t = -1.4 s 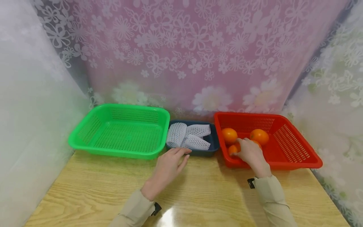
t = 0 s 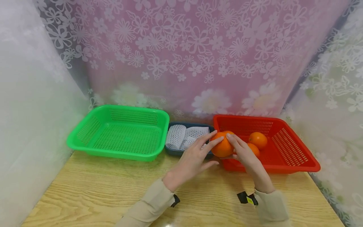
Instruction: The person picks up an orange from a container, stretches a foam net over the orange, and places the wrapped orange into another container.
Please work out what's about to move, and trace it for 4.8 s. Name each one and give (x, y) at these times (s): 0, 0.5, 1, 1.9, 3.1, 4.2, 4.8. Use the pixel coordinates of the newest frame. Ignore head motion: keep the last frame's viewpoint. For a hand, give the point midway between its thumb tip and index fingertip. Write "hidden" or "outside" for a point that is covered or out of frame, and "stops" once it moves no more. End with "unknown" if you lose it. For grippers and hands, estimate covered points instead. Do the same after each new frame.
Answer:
orange: (222, 144) (211, 150) (198, 156) (188, 171) (188, 174) stops
white foam net: (189, 142) (189, 142) (189, 142) (189, 142) (189, 142) (192, 138) (192, 135)
left hand: (224, 150) (216, 150) (204, 156) (192, 169) (192, 171) (193, 169) (186, 149)
right hand: (228, 135) (218, 140) (205, 153) (193, 170) (199, 149) (203, 140) (201, 146)

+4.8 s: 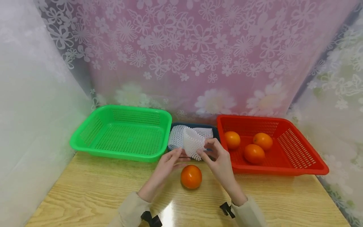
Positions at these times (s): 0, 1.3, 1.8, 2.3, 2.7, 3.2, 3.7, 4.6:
white foam net: (194, 143) (190, 165) (190, 166) (190, 168) (191, 173) (191, 177) (191, 178) (193, 169)
left hand: (189, 150) (191, 153) (194, 158) (190, 155) (190, 160) (188, 164) (187, 168) (191, 157)
right hand: (204, 148) (194, 157) (195, 162) (204, 155) (206, 162) (204, 166) (203, 167) (203, 161)

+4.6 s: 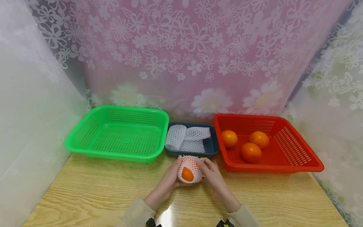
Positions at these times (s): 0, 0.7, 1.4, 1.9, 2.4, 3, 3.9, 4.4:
orange: (189, 171) (193, 175) (186, 172) (191, 165) (189, 164) (167, 135) (149, 142) (150, 143)
white foam net: (190, 170) (193, 172) (187, 171) (191, 166) (189, 165) (167, 136) (149, 143) (150, 143)
left hand: (189, 157) (191, 159) (184, 153) (198, 163) (196, 163) (173, 134) (154, 139) (156, 135)
right hand: (200, 161) (201, 159) (197, 156) (200, 153) (200, 152) (204, 150) (209, 152) (216, 146)

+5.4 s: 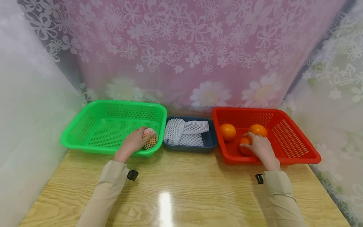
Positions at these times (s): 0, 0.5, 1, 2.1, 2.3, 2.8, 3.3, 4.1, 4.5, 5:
orange: (247, 145) (248, 140) (240, 130) (197, 144) (194, 147) (191, 162) (188, 168) (187, 171) stops
left hand: (155, 130) (153, 126) (171, 120) (204, 142) (202, 147) (196, 160) (194, 165) (194, 169) stops
right hand: (245, 141) (248, 132) (247, 121) (207, 136) (203, 141) (198, 159) (196, 165) (195, 166) (197, 142) (198, 130)

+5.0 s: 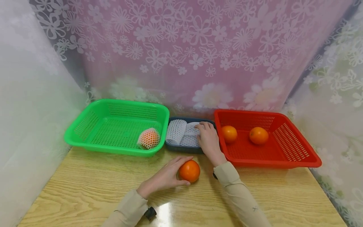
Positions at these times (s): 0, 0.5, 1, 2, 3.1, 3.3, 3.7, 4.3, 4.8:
white foam net: (193, 128) (194, 131) (197, 123) (199, 126) (194, 148) (194, 154) (194, 153) (190, 163) (189, 170)
left hand: (195, 169) (195, 168) (196, 169) (191, 148) (192, 141) (196, 145) (194, 146) (189, 152) (186, 157)
right hand: (200, 131) (204, 132) (210, 123) (209, 135) (200, 147) (197, 150) (202, 146) (207, 153) (207, 162)

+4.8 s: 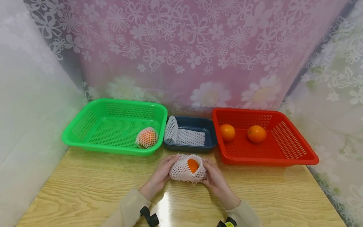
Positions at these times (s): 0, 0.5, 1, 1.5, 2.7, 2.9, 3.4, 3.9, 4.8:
orange: (190, 168) (188, 169) (186, 165) (183, 164) (183, 163) (191, 158) (189, 157) (183, 158) (126, 129)
white foam net: (187, 169) (187, 170) (185, 166) (185, 165) (184, 164) (191, 161) (190, 162) (183, 161) (126, 130)
left hand: (184, 156) (181, 159) (181, 155) (183, 156) (184, 150) (184, 150) (193, 152) (191, 153) (130, 124)
right hand: (205, 161) (202, 161) (197, 155) (197, 157) (188, 160) (195, 154) (200, 149) (197, 150) (215, 146)

